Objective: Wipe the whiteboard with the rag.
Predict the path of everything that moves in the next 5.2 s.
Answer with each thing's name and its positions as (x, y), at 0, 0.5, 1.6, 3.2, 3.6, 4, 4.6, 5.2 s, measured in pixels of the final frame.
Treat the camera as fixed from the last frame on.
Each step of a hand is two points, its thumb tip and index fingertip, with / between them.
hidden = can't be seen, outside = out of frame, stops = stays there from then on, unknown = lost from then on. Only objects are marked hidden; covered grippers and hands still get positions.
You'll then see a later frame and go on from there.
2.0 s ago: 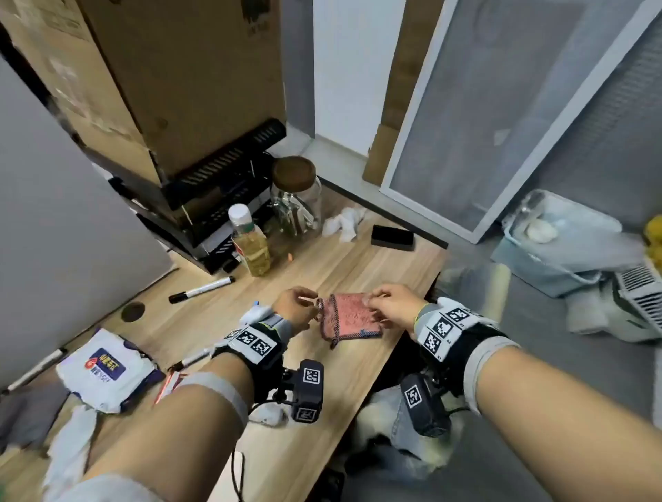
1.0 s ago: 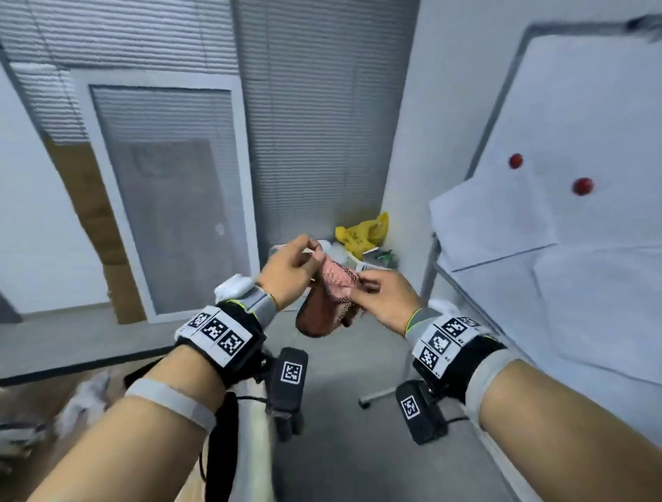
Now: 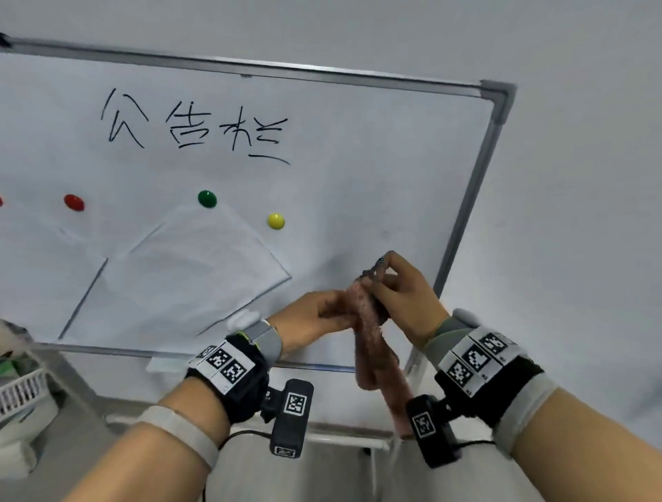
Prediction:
pink rag: (374, 342) (373, 299) (372, 151) (403, 258) (406, 237) (433, 216) (381, 287) (384, 292)
left hand: (352, 323)/(358, 312) (393, 227)/(386, 239) (305, 56)/(339, 57) (343, 251)/(335, 246) (422, 250)/(403, 237) (424, 212)/(414, 204) (375, 290)/(366, 283) (368, 297)/(363, 288)
right hand: (366, 279)/(380, 283) (378, 292)/(386, 244) (361, 175)/(336, 141) (402, 278)/(381, 273) (418, 262)/(401, 221) (461, 223)/(475, 200) (439, 270)/(431, 272) (439, 276)/(437, 279)

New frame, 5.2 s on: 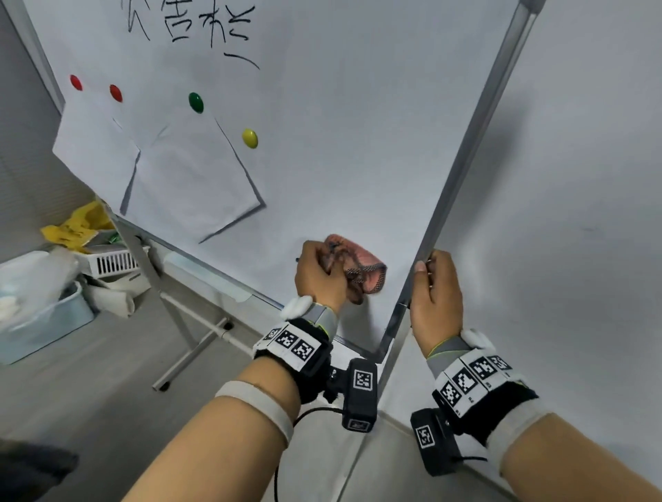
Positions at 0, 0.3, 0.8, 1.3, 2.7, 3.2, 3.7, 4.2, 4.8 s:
pink rag: (354, 265) (320, 253) (266, 269) (252, 285) (265, 313) (334, 338) (277, 316) (321, 344) (355, 355)
left hand: (332, 265)/(329, 252) (299, 250)/(295, 240) (242, 269)/(250, 269) (207, 269)/(223, 286) (251, 309)/(248, 307) (260, 314)/(259, 306) (259, 303)/(264, 305) (263, 313)/(260, 309) (285, 325)/(280, 321)
right hand: (421, 265)/(420, 270) (403, 255)/(420, 240) (290, 268)/(278, 260) (268, 275)/(264, 276) (259, 328)/(262, 321) (316, 348)/(321, 345) (274, 341)/(272, 329) (314, 374)/(316, 361) (328, 368)/(338, 361)

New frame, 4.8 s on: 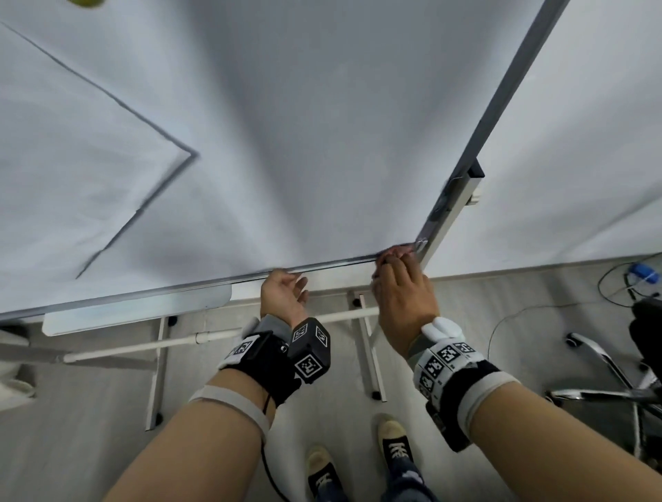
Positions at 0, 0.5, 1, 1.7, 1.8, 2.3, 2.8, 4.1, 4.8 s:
pink rag: (395, 257) (399, 296) (403, 260) (362, 264) (397, 261) (282, 275) (240, 280) (347, 307) (270, 395)
left hand: (292, 278)/(287, 278) (295, 274)/(287, 275) (291, 278)/(284, 277) (276, 281)/(272, 278) (267, 282)/(263, 279) (239, 280)/(247, 267) (213, 278)/(229, 278) (292, 309)/(298, 304) (184, 419)/(196, 405)
right hand: (379, 287)/(379, 273) (427, 280)/(419, 272) (383, 278)/(375, 269) (352, 301)/(347, 269) (378, 295)/(381, 260) (292, 307)/(277, 264) (260, 305)/(238, 275) (361, 298)/(356, 290) (244, 344)/(252, 355)

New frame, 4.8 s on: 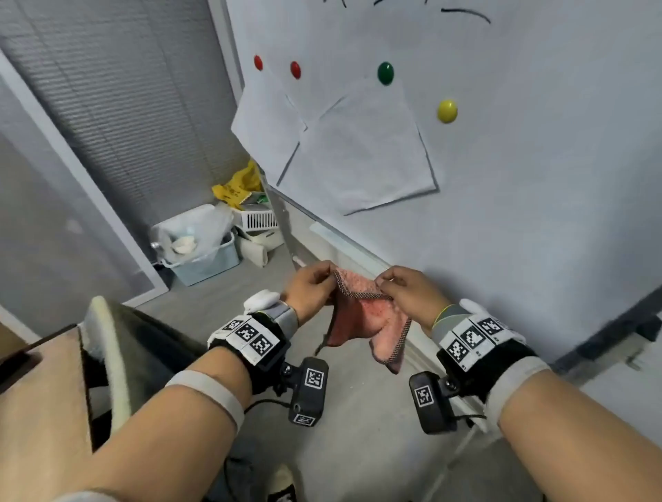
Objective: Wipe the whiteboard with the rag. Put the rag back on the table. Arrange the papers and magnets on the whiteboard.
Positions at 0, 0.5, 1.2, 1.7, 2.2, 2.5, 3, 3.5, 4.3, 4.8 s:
pink rag: (366, 315) (146, 328) outside outside outside outside outside outside hidden hidden
left hand: (335, 281)/(340, 286) (89, 277)/(93, 272) outside outside outside outside outside outside outside (232, 138)/(234, 134)
right hand: (378, 282)/(377, 289) (155, 313)/(163, 318) outside outside outside outside outside outside (15, 341)/(14, 332) (260, 162)/(250, 153)

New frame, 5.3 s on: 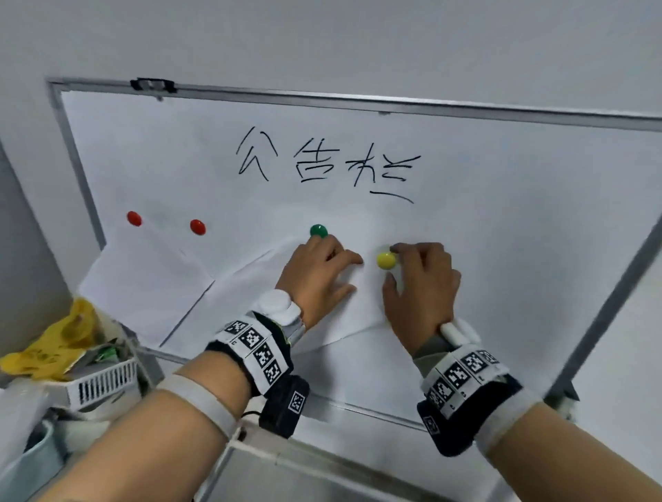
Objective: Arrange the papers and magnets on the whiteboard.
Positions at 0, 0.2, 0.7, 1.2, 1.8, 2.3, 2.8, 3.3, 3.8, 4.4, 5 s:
white paper sheet: (295, 305) (296, 301) (310, 311) (335, 310) (350, 307) (350, 307) stops
white paper sheet: (143, 285) (143, 285) (143, 285) (143, 285) (143, 285) (143, 285) (143, 285) (143, 285) (143, 285) (136, 263) (149, 267)
yellow round magnet: (386, 260) (388, 261) (394, 265) (415, 266) (413, 261) (414, 259) (414, 259) (411, 258) (419, 258) stops
green round magnet: (319, 231) (319, 231) (319, 231) (319, 231) (319, 231) (317, 234) (316, 238) (314, 243) stops
left hand: (354, 291)/(357, 263) (350, 284)/(354, 263) (353, 270)/(350, 269) (374, 252)/(365, 249) (377, 244)/(366, 244) (348, 235)/(342, 226) (320, 242)/(317, 230) (319, 249)/(314, 237) (208, 264)/(206, 255) (183, 274)/(181, 258) (201, 224)/(194, 218)
right hand: (390, 282)/(394, 252) (393, 271)/(395, 258) (392, 266)/(396, 266) (415, 263)/(419, 263) (413, 262)/(415, 259) (431, 263)/(439, 255) (437, 257)/(441, 254) (419, 256)/(420, 251) (250, 291)/(242, 275) (195, 282)/(202, 278) (217, 249)/(219, 257)

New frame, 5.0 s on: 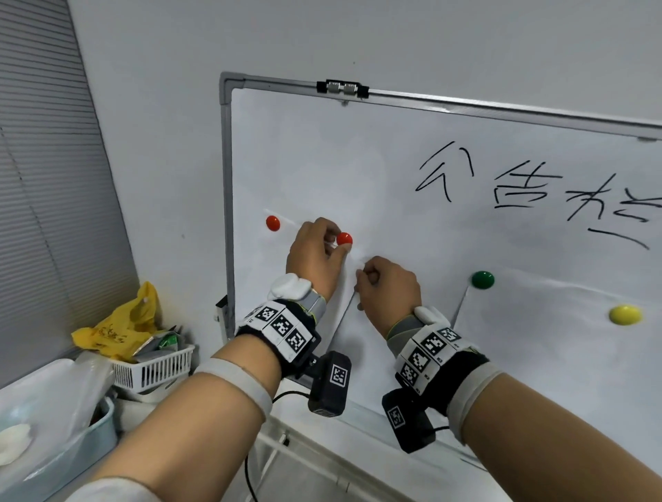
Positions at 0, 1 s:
right hand: (360, 270)/(361, 279) (369, 248)/(375, 255)

